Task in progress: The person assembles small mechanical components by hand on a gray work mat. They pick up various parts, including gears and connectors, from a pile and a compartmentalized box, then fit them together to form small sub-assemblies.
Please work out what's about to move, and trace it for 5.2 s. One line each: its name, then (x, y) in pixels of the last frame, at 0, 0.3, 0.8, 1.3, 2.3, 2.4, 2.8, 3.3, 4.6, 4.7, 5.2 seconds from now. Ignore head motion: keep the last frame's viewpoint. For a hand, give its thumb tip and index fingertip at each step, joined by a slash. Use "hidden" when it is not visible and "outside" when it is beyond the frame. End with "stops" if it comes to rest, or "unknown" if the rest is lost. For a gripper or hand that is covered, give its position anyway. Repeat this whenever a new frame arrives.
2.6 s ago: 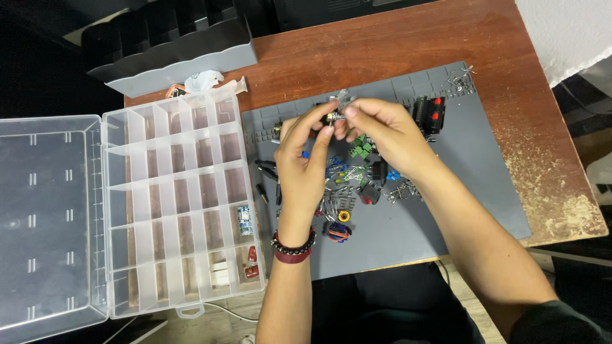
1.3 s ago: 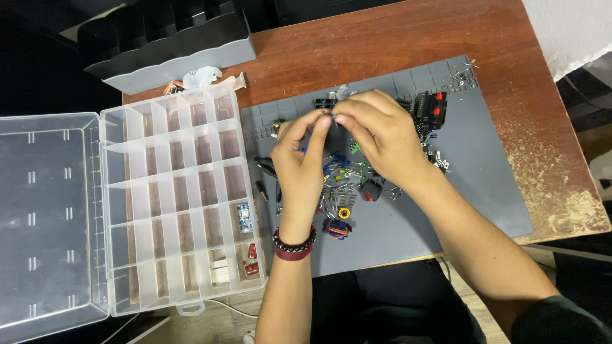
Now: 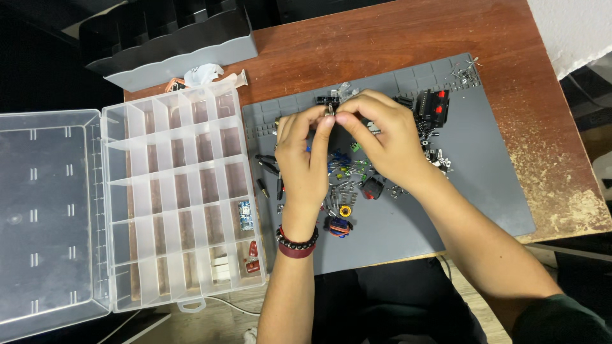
left hand: (327, 119)/(328, 110) (322, 117)/(327, 120) (336, 120)/(333, 101) (335, 120)/(334, 101) (332, 118)/(328, 108) (329, 117)/(327, 113) (321, 114)/(331, 124) (336, 121)/(330, 101) (333, 119)/(329, 107) (337, 119)/(330, 103) (337, 120)/(337, 101)
right hand: (338, 112)/(334, 117) (335, 117)/(332, 115) (345, 106)/(341, 109) (357, 96)/(349, 124) (341, 111)/(338, 110) (340, 113)/(335, 111) (335, 114)/(330, 112) (341, 110)/(337, 105) (342, 112)/(336, 108) (343, 112)/(341, 106) (350, 107)/(347, 110)

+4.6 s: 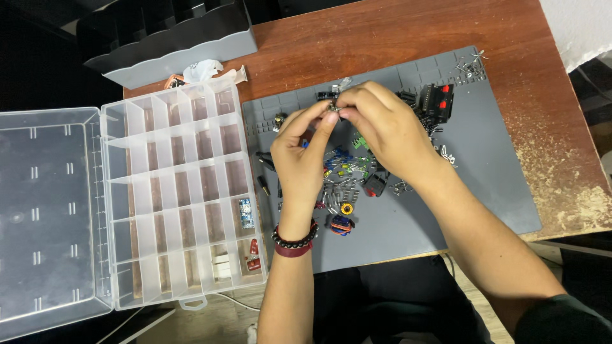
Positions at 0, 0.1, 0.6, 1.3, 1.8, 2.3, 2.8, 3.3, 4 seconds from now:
small metal potentiometer: (334, 108) (335, 108) (339, 112) (347, 116) (336, 109) (331, 113) (334, 112) stops
left hand: (334, 115)/(329, 103) (337, 115)/(330, 99) (337, 117)/(337, 97) (340, 119)/(347, 103) (332, 114)/(333, 105) (322, 110)/(328, 115) (333, 114)/(330, 100) (338, 116)/(335, 98) (332, 112)/(331, 102)
right hand: (343, 108)/(337, 104) (344, 108)/(342, 102) (351, 103)/(347, 106) (357, 99)/(350, 126) (345, 104)/(344, 122) (337, 115)/(336, 115) (339, 113)/(335, 109) (346, 104)/(344, 110) (345, 105)/(345, 126)

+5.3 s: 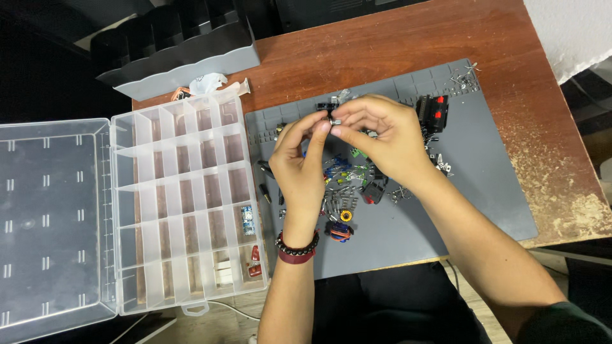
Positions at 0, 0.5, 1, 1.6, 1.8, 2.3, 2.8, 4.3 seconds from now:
small metal potentiometer: (334, 121) (334, 123) (332, 121) (330, 123) (332, 123) (329, 121) (331, 123) (263, 195)
left hand: (327, 124)/(323, 112) (327, 125)/(323, 112) (325, 124)/(322, 113) (323, 125)/(320, 114) (324, 125)/(321, 114) (322, 123)/(319, 112) (323, 125)/(320, 114) (264, 201)/(265, 190)
right hand: (334, 130)/(333, 112) (333, 136)/(334, 115) (348, 128)/(337, 110) (344, 130)/(331, 119) (346, 132)/(336, 124) (347, 125)/(335, 113) (333, 135)/(331, 121) (365, 93)/(370, 116)

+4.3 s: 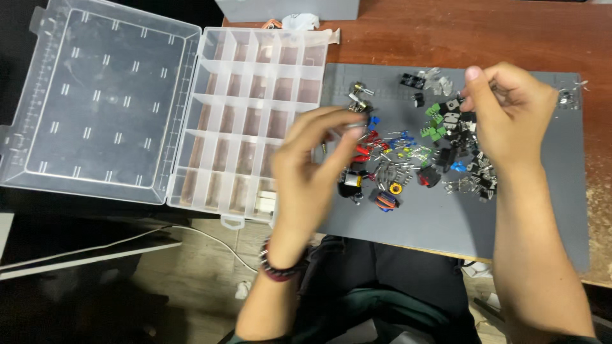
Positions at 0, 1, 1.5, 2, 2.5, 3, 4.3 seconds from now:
small metal potentiometer: (358, 125) hidden hidden (241, 199) stops
brass potentiometer with silver shaft: (361, 88) (361, 88) (361, 88) (361, 88) (361, 88) hidden (432, 70)
left hand: (357, 131)/(361, 121) (235, 206)/(237, 202) (271, 184)/(267, 188) (376, 196)/(376, 186) (436, 113)/(440, 109) (414, 43)/(420, 40) (430, 82)/(428, 46)
right hand: (472, 68)/(467, 95) (428, 94)/(432, 117) (393, 140)/(400, 135) (525, 54)/(526, 60) outside outside (469, 72)/(456, 65)

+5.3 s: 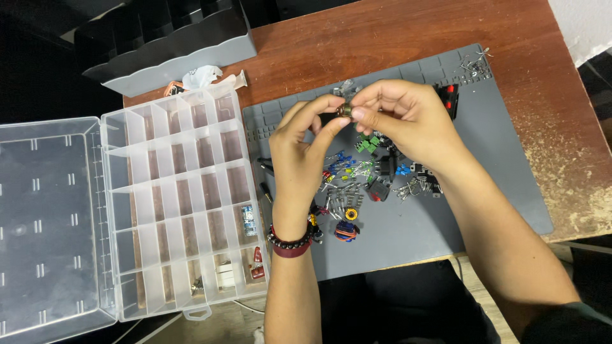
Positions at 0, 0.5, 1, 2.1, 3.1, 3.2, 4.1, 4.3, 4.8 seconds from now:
left hand: (348, 119)/(339, 101) (345, 117)/(338, 99) (344, 115)/(341, 97) (339, 113)/(337, 95) (335, 115)/(333, 97) stops
right hand: (354, 113)/(350, 108) (355, 112)/(350, 105) (354, 110)/(353, 96) (355, 105)/(351, 92) (375, 85)/(350, 91) (370, 89)/(344, 100) (404, 85)/(357, 95) (385, 91)/(344, 97) (396, 83)/(354, 96)

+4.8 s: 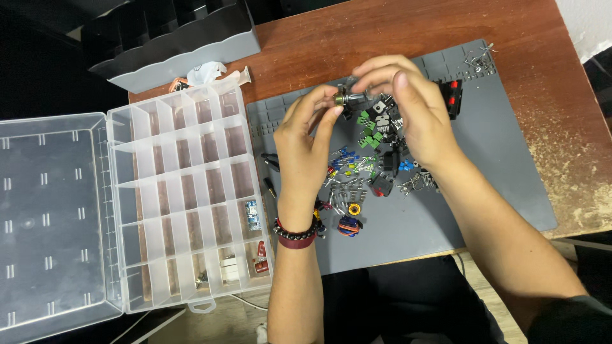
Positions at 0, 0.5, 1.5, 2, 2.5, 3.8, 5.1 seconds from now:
right hand: (401, 75)/(359, 90) (389, 81)/(350, 86) (354, 106)/(355, 95) (355, 105)/(354, 86) (355, 101)/(352, 96) (357, 98)/(354, 94) (359, 109)/(351, 91)

